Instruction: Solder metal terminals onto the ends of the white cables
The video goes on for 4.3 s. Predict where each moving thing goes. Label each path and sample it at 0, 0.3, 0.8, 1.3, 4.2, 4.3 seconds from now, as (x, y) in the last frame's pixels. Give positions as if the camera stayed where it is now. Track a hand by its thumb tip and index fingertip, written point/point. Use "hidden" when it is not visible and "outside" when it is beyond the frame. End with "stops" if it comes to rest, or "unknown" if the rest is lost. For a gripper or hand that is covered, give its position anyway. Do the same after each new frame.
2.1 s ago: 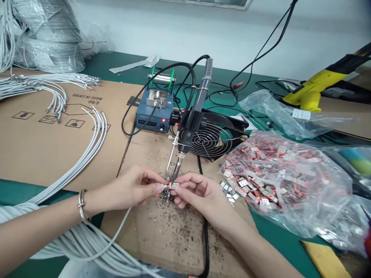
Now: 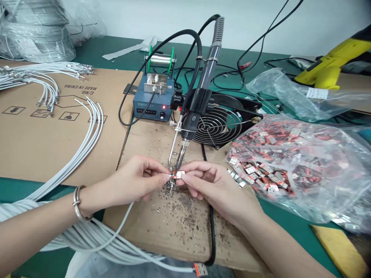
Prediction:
white cable: (157, 180) (156, 180) (156, 181) (157, 181) (169, 212) (168, 207)
orange and silver USB terminal: (179, 175) (179, 175) (180, 176) (178, 177) (197, 201) (196, 196)
left hand: (172, 178)/(172, 184) (172, 178)/(170, 184) (173, 178)/(173, 184) (173, 179)/(173, 184) (174, 242)/(172, 250) (158, 223)/(148, 219)
right hand: (181, 176)/(175, 172) (181, 177)/(176, 173) (180, 177)/(176, 174) (179, 178)/(176, 174) outside/(161, 275) (208, 214)/(195, 196)

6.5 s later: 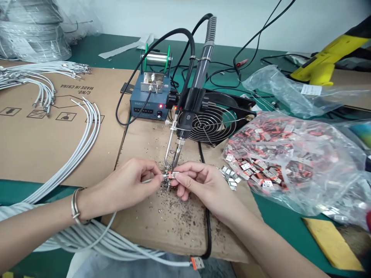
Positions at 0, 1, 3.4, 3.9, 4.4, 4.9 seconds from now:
white cable: hidden hidden (58, 155) outside outside outside
left hand: (164, 177)/(160, 186) (163, 178)/(160, 188) (55, 161)/(56, 166) (11, 141)/(58, 148) unknown

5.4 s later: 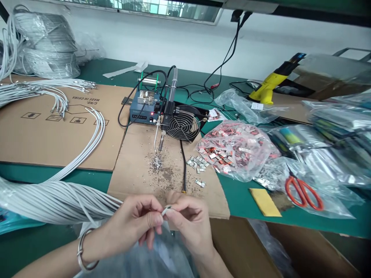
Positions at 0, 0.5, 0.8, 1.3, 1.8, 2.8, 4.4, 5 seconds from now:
white cable: (164, 212) (165, 208) (165, 204) (167, 218) (138, 183) (138, 158) (59, 105) hidden
large bundle of white cables: (46, 202) (46, 202) (46, 202) (46, 202) (46, 202) (46, 202) outside outside
small bunch of white cables: (92, 144) (92, 144) (92, 144) (92, 144) (92, 144) (92, 144) (92, 144) (56, 138)
left hand: (166, 214)/(158, 224) (163, 209)/(162, 220) (167, 208)/(163, 216) (168, 214)/(163, 231) (145, 182)/(138, 190) (146, 158)/(141, 162) (58, 89)/(62, 97) unknown
right hand: (165, 211)/(168, 217) (168, 208)/(172, 215) (169, 205)/(171, 204) (171, 222)/(174, 224) (211, 162)/(206, 157) unknown

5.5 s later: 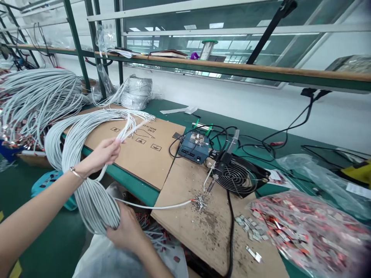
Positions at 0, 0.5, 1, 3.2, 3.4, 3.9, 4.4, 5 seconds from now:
large bundle of white cables: (84, 189) (73, 180) (74, 175) (91, 166) (84, 165) (98, 139) (108, 128) (102, 146)
small bunch of white cables: (121, 139) (63, 100) (24, 93) (107, 121) (88, 114) (61, 69) (85, 44) (168, 130)
left hand: (122, 140)/(125, 145) (60, 95)/(68, 98) (16, 83)/(28, 86) (108, 122)/(110, 126) (90, 110)/(93, 115) (59, 60)/(69, 69) (88, 36)/(99, 44) (175, 140)/(175, 135)
right hand: (110, 229)/(110, 206) (87, 218)/(102, 187) (116, 203)/(89, 204) (140, 145)/(144, 143) (135, 166)/(139, 152) (125, 141)/(116, 122) (150, 107)/(137, 94) (147, 235)/(146, 200)

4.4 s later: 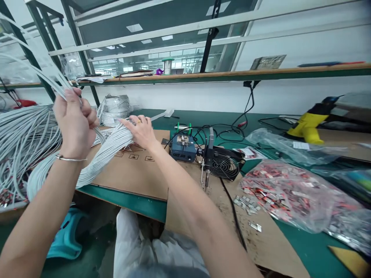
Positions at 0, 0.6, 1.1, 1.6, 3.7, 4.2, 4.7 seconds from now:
large bundle of white cables: (101, 157) (104, 180) (104, 180) (104, 180) (123, 171) (126, 178) (122, 176)
small bunch of white cables: (67, 93) (158, 141) (153, 149) (130, 145) hidden hidden hidden
left hand: (72, 90)/(83, 95) (167, 150)/(165, 145) (155, 160)/(151, 162) (136, 146)/(135, 150) (138, 165)/(138, 166) (139, 156)/(145, 158) (140, 163)/(138, 158)
right hand: (136, 127)/(122, 119) (170, 252)/(159, 217) unknown

